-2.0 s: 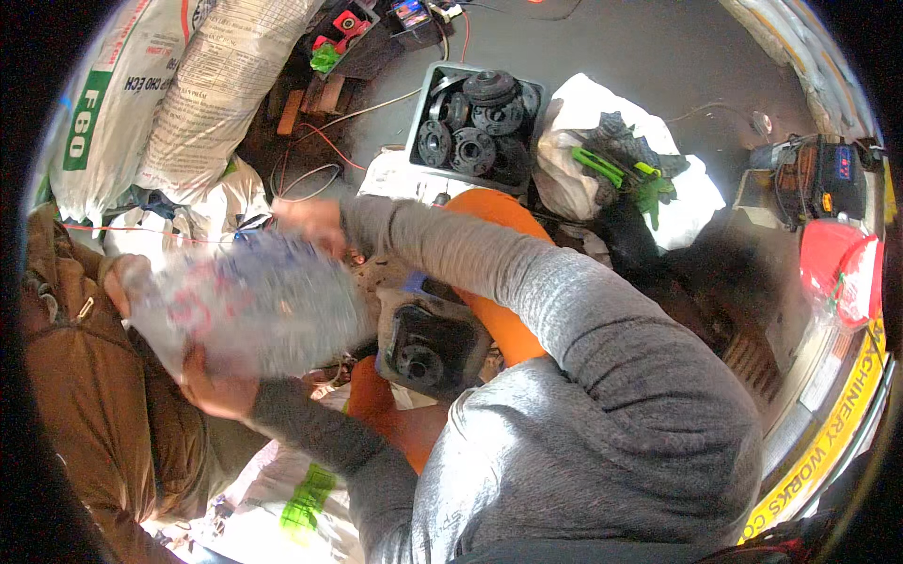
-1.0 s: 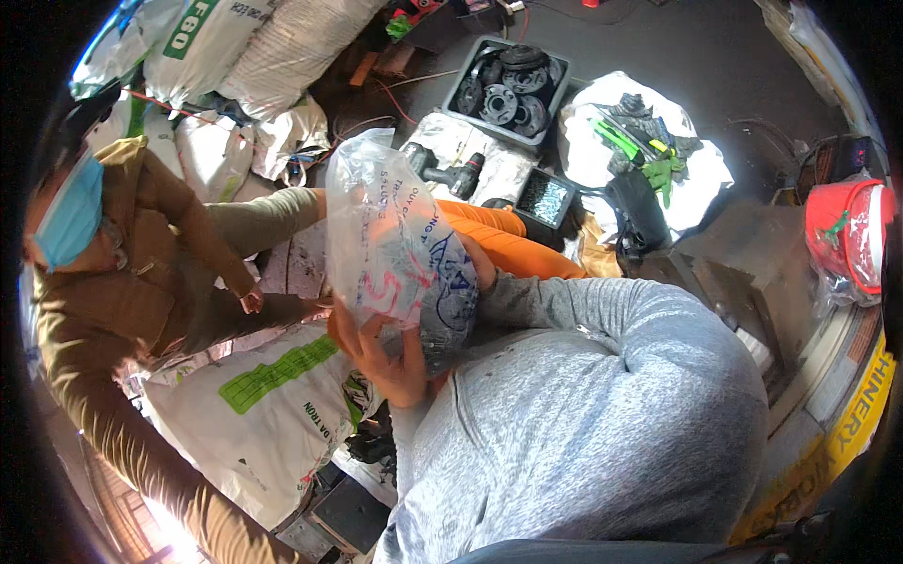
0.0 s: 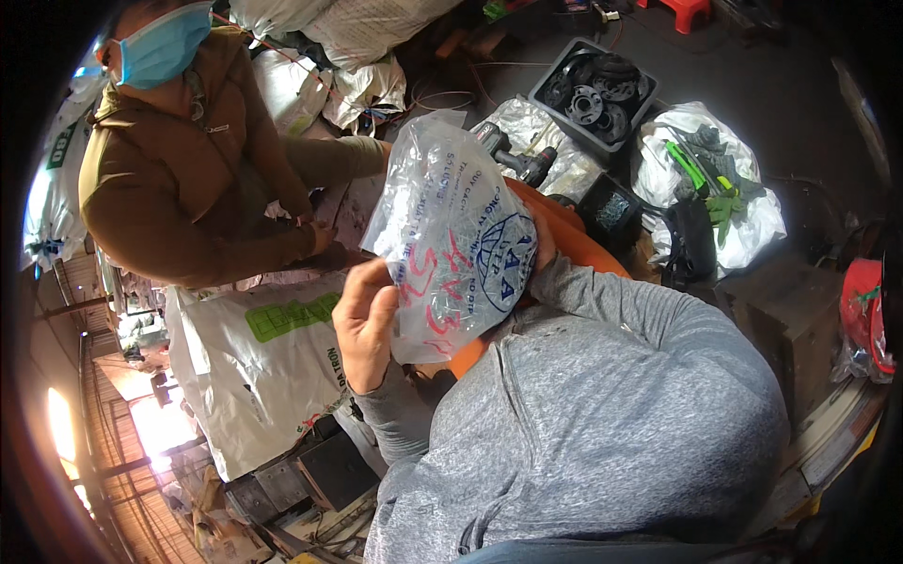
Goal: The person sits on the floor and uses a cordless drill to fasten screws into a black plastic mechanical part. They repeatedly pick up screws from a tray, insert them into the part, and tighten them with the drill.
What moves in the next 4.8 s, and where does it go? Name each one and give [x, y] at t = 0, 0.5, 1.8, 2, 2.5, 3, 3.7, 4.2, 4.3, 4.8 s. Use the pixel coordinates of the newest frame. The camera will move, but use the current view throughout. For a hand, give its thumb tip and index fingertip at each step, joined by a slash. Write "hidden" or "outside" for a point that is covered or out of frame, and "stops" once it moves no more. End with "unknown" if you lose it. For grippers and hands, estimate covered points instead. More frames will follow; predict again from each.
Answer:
clear plastic bag of screws: [451, 240] [444, 242] [406, 267] [367, 289] [337, 338] [462, 205] [462, 219] [483, 215] [486, 210] [497, 215]
left hand: [398, 291]/[388, 261] [325, 260]/[319, 246] [191, 251]/[229, 258] [114, 347]/[163, 353] [207, 335]/[228, 299] [342, 277]/[326, 267] [373, 246]/[390, 285] [387, 237]/[400, 275] [384, 235]/[398, 272] [393, 228]/[404, 272]
right hand: [521, 216]/[504, 210] [522, 205]/[479, 213] [497, 296]/[509, 252] [471, 269]/[449, 181] [283, 293]/[309, 287] [271, 315]/[308, 315] [582, 196]/[581, 169] [584, 213]/[582, 199] [608, 203]/[607, 191] [604, 224]/[615, 231]

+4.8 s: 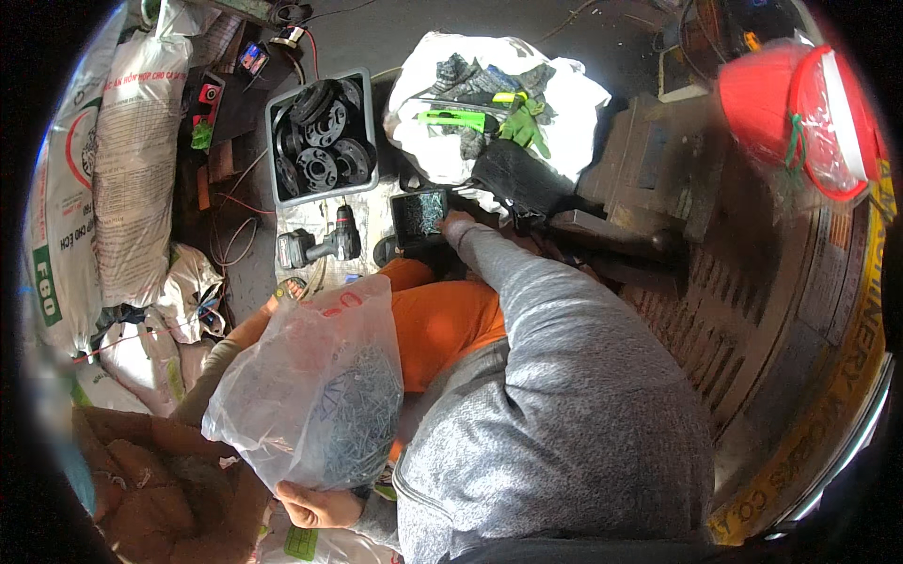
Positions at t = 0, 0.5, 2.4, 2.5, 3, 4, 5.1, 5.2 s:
clear plastic bag of screws: [317, 388] [323, 386] [356, 345] [356, 345] [352, 339] [357, 346] [399, 373] [401, 374]
small black screw tray: [419, 217] [401, 230] [409, 250] [409, 251] [407, 239] [403, 236] [381, 273] [383, 275]
left hand: [273, 487]/[310, 492] [281, 467]/[313, 476] [307, 339]/[316, 373] [307, 339]/[315, 372] [293, 337]/[306, 380] [306, 368]/[316, 404] [381, 333]/[356, 316] [390, 343]/[362, 318]
right hand: [432, 224]/[447, 216] [434, 232]/[446, 227] [425, 256]/[435, 251] [425, 256]/[435, 251] [425, 250]/[438, 242] [423, 249]/[436, 244] [417, 281]/[431, 275] [420, 283]/[434, 276]

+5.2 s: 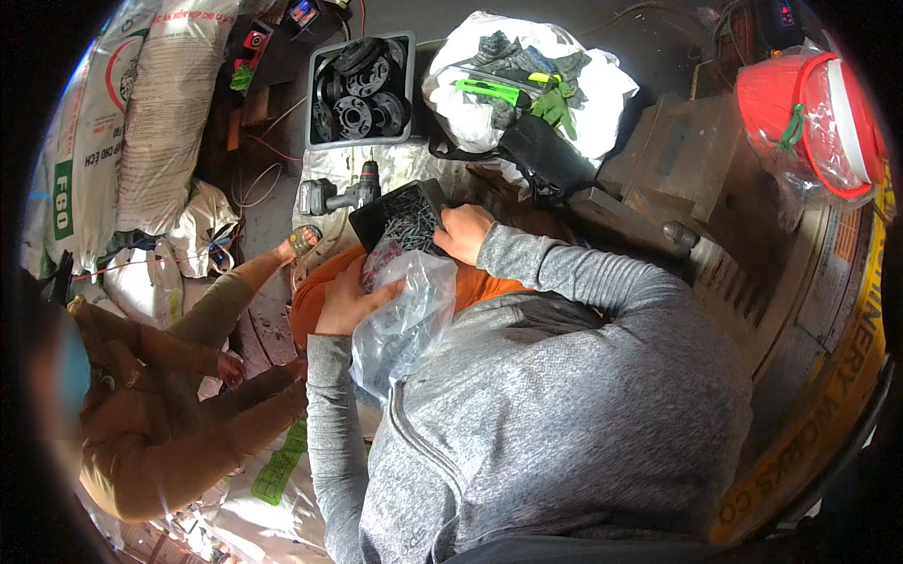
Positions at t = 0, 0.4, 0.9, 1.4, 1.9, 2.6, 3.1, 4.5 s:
clear plastic bag of screws: [402, 317] [390, 324] [383, 322] [378, 330] [370, 334] [376, 372] [373, 406] [191, 441]
small black screw tray: [401, 220] [400, 225] [396, 223] [392, 227] [395, 232] [401, 227] [410, 211] [446, 177]
left hand: [398, 282]/[374, 258] [364, 284]/[361, 267] [340, 278]/[343, 265] [327, 303]/[328, 283] [309, 329]/[312, 311] [305, 411]/[318, 403] [326, 495]/[325, 478] [320, 423]/[307, 427]
right hand: [435, 232]/[450, 229] [435, 238]/[453, 236] [428, 239]/[444, 235] [427, 239]/[443, 238] [427, 239]/[442, 238] [430, 232]/[450, 229] [440, 213]/[450, 220] [463, 182]/[473, 190]

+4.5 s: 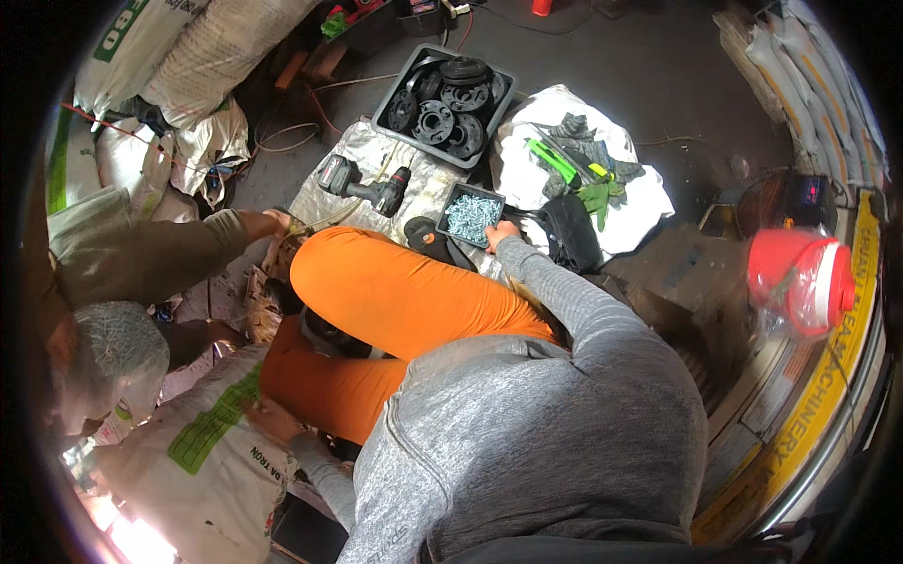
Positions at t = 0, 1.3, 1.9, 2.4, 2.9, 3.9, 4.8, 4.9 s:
cordless drill: [364, 185] [361, 186] [379, 188] [253, 220] [357, 417] [394, 415] [408, 400] [407, 400]
left hand: [257, 399]/[240, 398] [306, 407]/[288, 400] [300, 411]/[289, 407] [249, 387]/[211, 379] [369, 457]/[340, 437] [406, 448]/[378, 430] [412, 425]/[376, 401] [411, 424]/[375, 401]
right hand: [485, 226]/[489, 237] [386, 199]/[387, 174] [377, 208]/[381, 186] [279, 245]/[258, 217] [307, 225]/[296, 205] [473, 211]/[465, 200] [482, 188]/[488, 186] [481, 186]/[486, 187]

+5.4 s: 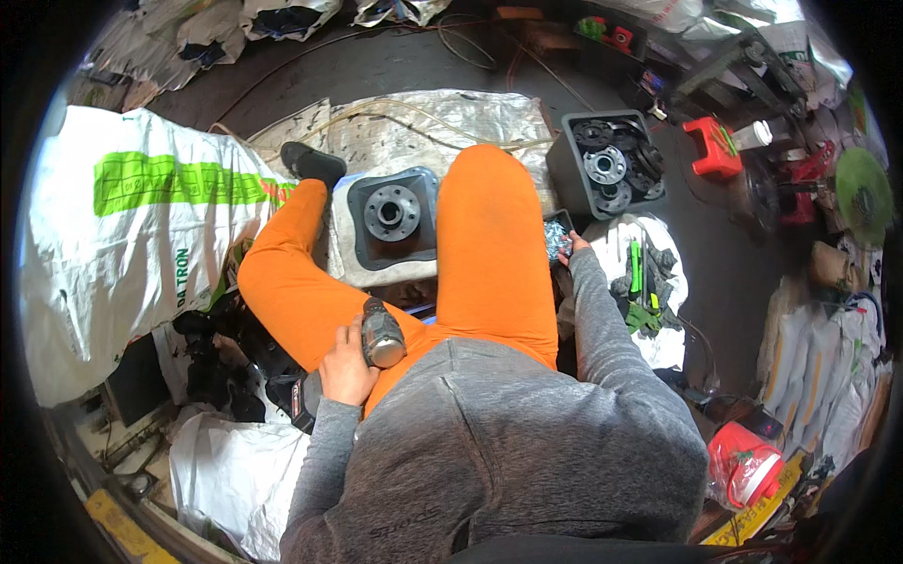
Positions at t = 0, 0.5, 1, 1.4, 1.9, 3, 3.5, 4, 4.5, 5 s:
cordless drill: [375, 340] [375, 335] [316, 324] [325, 339] [322, 336] [289, 278] [310, 230] [305, 212] [309, 206] [319, 203]
black plastic part with round flange: [392, 216] [392, 216] [392, 216] [392, 216] [392, 216] [387, 217] [379, 221] [373, 214] [375, 214] [382, 220]
handful of silver screws: hidden hidden [560, 222] [421, 247] [409, 254] hidden [416, 219] [408, 212] [406, 219] [416, 230]
left hand: [370, 367]/[357, 317] [363, 362]/[356, 313] [337, 353]/[321, 323] [358, 373]/[334, 319] [354, 366]/[326, 310] [311, 307]/[296, 284] [330, 253]/[319, 233] [321, 235]/[311, 217] [326, 230]/[315, 215] [324, 235]/[325, 216]
right hand: [567, 231]/[558, 235] [558, 232]/[551, 233] [566, 205]/[551, 192] [416, 223]/[401, 214] [404, 225]/[391, 223] [431, 212]/[420, 212] [394, 208]/[400, 217] [388, 203]/[388, 209] [390, 208]/[394, 216] [395, 222]/[406, 232]

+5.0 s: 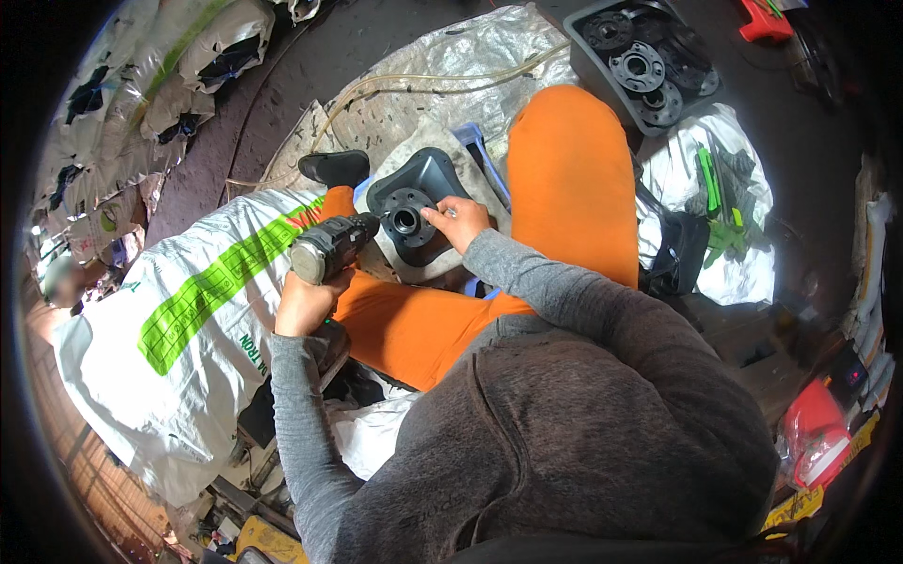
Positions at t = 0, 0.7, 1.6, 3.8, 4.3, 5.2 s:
cordless drill: [332, 248] [308, 283] [373, 332] [349, 284] [362, 285] [386, 322]
handful of silver screws: [449, 211] [458, 199] [444, 243] [461, 215] [457, 212] [457, 244]
left hand: [349, 277]/[344, 254] [343, 301]/[330, 286] [402, 352]/[391, 334] [354, 315]/[354, 284] [370, 317]/[366, 288] [415, 342]/[403, 323]
right hand: [422, 216]/[440, 216] [432, 193]/[440, 193] [427, 221]/[408, 222] [434, 216]/[438, 214] [432, 213]/[437, 209] [438, 218]/[425, 224]

